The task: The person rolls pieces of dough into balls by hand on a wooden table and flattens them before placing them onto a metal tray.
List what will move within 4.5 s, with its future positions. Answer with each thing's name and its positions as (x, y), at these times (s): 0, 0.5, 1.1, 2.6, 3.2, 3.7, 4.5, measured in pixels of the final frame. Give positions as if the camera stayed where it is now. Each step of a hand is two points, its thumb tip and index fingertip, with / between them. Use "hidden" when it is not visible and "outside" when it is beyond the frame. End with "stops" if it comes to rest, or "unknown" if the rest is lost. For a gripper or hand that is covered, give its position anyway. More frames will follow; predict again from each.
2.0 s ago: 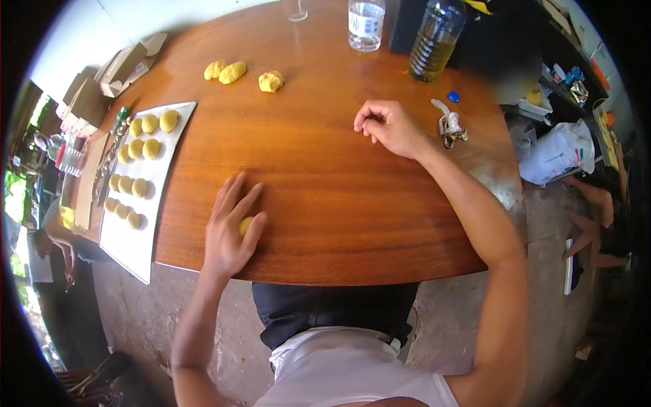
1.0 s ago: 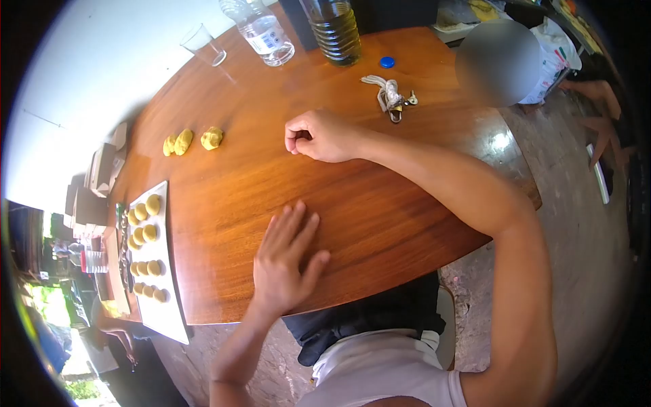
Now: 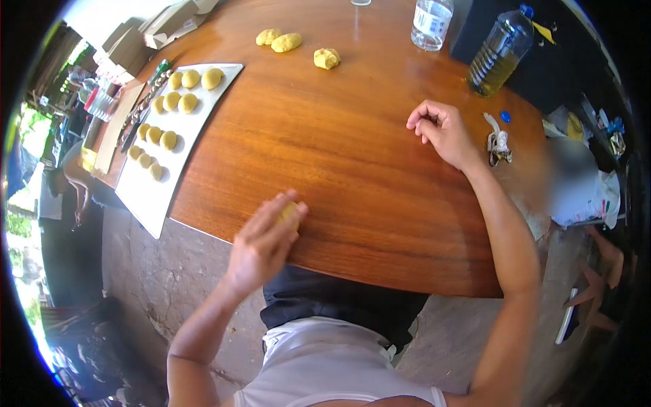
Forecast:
smooth yellow dough ball: (289, 214) (337, 197) hidden hidden (336, 181) (336, 184) (322, 185)
left hand: (296, 234)/(299, 207) (363, 203)/(376, 168) (366, 205)/(385, 184) (356, 202)/(378, 182) (353, 179)/(344, 177) (345, 209)/(361, 190) (328, 189)/(344, 168)

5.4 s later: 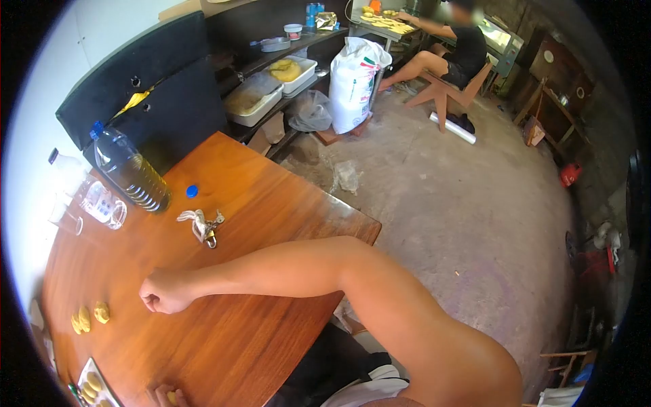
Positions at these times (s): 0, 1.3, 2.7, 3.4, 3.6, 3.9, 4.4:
smooth yellow dough ball: (172, 398) hidden (171, 383) (168, 384) (167, 385) (189, 390) (171, 386)
left hand: (173, 389)/(168, 385) (170, 374)/(168, 375) (174, 372)/(171, 372) (191, 389)/(186, 389) (175, 376)/(171, 374) (193, 380)/(190, 379) (173, 375)/(170, 377)

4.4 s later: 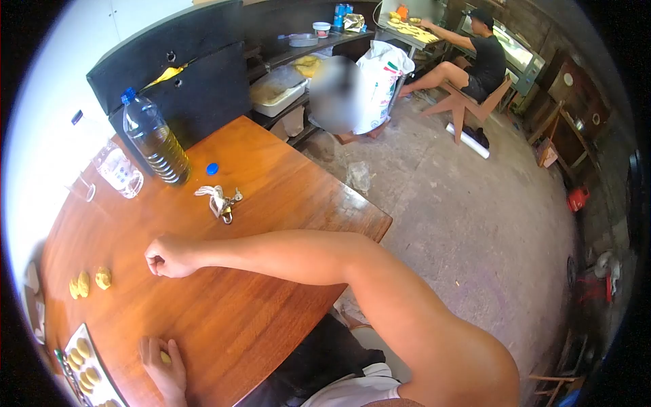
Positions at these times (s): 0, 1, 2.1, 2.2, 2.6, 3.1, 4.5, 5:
smooth yellow dough ball: (165, 357) (172, 370) (174, 362) (174, 364) (177, 374) (179, 382) hidden (187, 371)
left hand: (168, 347)/(165, 349) (176, 358)/(167, 353) (175, 346)/(161, 332) (188, 345)/(176, 329) (176, 362)/(163, 347) (183, 377)/(172, 360) (216, 337)/(204, 319) (196, 362)/(182, 348)

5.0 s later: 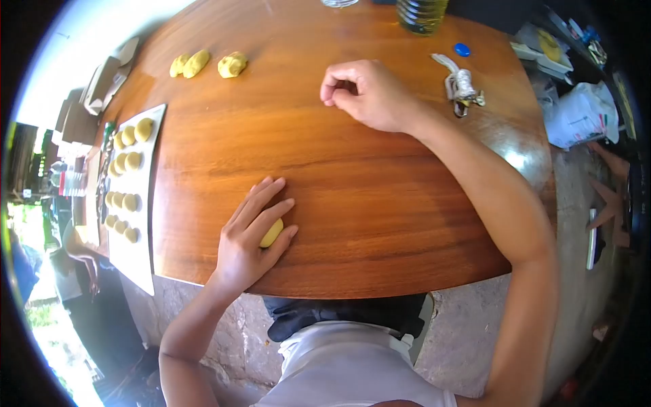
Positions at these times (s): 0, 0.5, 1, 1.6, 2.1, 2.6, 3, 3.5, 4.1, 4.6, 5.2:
smooth yellow dough ball: (271, 233) (264, 235) (261, 198) (278, 193) (279, 195) (263, 196) (277, 194) stops
left hand: (290, 227)/(290, 202) (281, 246)/(270, 210) (268, 218)/(268, 160) (237, 113)/(240, 106) (240, 111)/(242, 106) (238, 111)/(241, 105) (239, 113)/(240, 109) (266, 219)/(276, 171) (283, 214)/(287, 179) (288, 212)/(297, 186) (287, 216)/(296, 184)
right hand: (335, 94)/(332, 98) (338, 96)/(335, 100) (359, 116)/(349, 114) (278, 207)/(264, 184) (282, 215)/(261, 182) (271, 215)/(245, 171) (295, 129)/(281, 107) (313, 105)/(317, 108) (317, 106)/(321, 108) (319, 108)/(327, 112) (314, 111)/(320, 113)

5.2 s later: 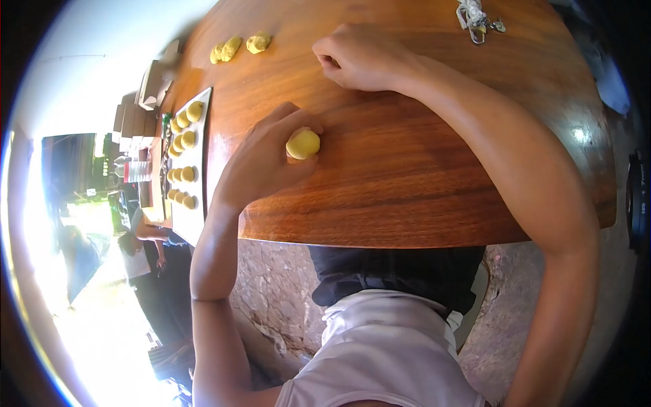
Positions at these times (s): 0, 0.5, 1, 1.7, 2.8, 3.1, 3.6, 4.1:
smooth yellow dough ball: (302, 143) (245, 171) (167, 218) stops
lumpy yellow dough piece: (258, 43) (258, 43) (258, 43) (258, 43) (262, 92) (266, 86) hidden hidden
left hand: (310, 160)/(316, 129) (251, 181)/(252, 156) (170, 221)/(166, 212) (142, 169)/(132, 157) (259, 46)/(265, 66) (284, 60)/(301, 89) (249, 70)/(279, 50) (253, 61)/(318, 44)
right hand: (328, 62)/(335, 63) (324, 60)/(329, 61) (328, 55)/(332, 56) (321, 61)/(323, 60) (328, 54)/(327, 50) (303, 54)/(291, 42) (224, 109)/(223, 91) (257, 36)/(293, 50)

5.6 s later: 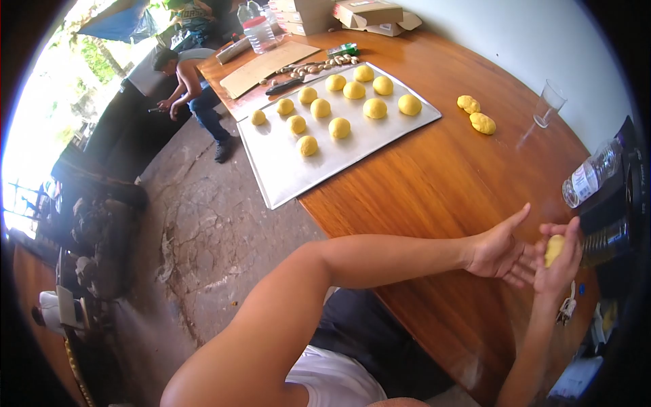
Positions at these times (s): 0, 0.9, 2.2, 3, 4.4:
lumpy yellow dough piece: (554, 250) hidden hidden (531, 242) (515, 243)
left hand: (525, 198)/(549, 264) (528, 198)/(536, 217) (521, 175)/(509, 206) (539, 220)/(552, 226) (524, 222)/(542, 201)
right hand: (575, 219)/(554, 231) (519, 231)/(519, 220) (500, 241)/(533, 202) (519, 236)/(523, 218) (545, 237)/(527, 212)

